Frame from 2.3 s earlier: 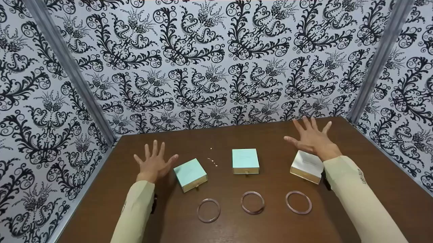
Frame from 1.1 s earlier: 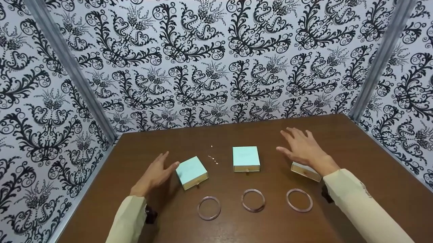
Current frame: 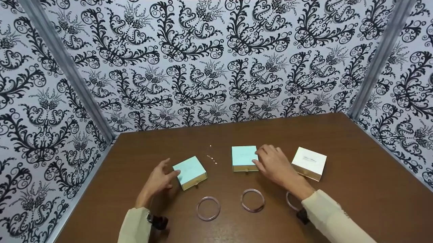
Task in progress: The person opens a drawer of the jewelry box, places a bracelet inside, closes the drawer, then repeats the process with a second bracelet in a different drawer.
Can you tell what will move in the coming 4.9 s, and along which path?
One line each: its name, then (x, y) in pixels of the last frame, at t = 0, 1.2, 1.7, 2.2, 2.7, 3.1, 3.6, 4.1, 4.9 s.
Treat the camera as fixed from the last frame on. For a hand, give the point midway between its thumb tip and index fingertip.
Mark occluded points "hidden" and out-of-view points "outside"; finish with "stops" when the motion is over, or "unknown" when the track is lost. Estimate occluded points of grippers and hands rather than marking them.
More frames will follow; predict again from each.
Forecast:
right hand: (256, 160) (224, 176) (214, 180) (204, 184) (203, 180) (203, 182) (199, 185) stops

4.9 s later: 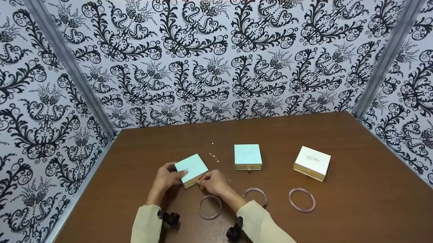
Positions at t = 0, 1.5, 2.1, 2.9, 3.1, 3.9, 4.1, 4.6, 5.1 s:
right hand: (200, 185) (203, 188) (203, 189) (205, 193) (206, 194) (208, 198) (209, 198) (209, 199) (218, 205)

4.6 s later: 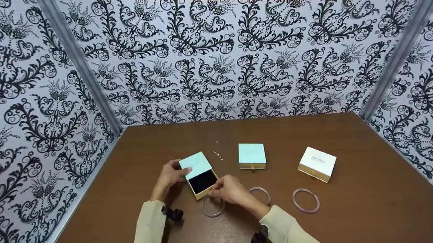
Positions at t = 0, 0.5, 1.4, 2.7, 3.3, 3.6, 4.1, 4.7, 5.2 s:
translucent purple bracelet: (213, 205) (213, 205) (218, 207) (208, 184) (206, 184) (206, 183) (202, 182) stops
right hand: (213, 197) (222, 203) (225, 200) (218, 181) (217, 180) (216, 179) (213, 178) stops

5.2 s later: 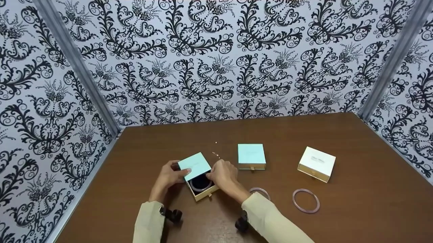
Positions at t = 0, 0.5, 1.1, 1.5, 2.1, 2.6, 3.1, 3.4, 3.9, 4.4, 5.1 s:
right hand: (211, 179) (207, 181) (211, 190) (211, 196) (209, 197) (210, 198) (210, 198) (209, 196) (207, 193) (205, 191) (204, 187)

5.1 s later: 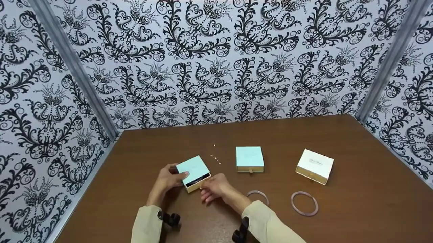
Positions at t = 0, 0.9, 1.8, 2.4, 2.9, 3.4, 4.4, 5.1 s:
left hand: (185, 172) (185, 172) (184, 171) (183, 171) (185, 168) (196, 162) (234, 150) (240, 151)
right hand: (202, 191) (200, 189) (200, 188) (199, 187) (212, 180) (230, 171) (252, 169) (258, 167)

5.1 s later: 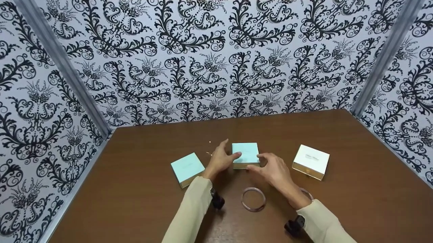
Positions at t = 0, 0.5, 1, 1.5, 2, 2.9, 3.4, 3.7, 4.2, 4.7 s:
right hand: (254, 164) (252, 168) (250, 170) (248, 170) (248, 171) (247, 171) (247, 171) (248, 173) (250, 177) (251, 180)

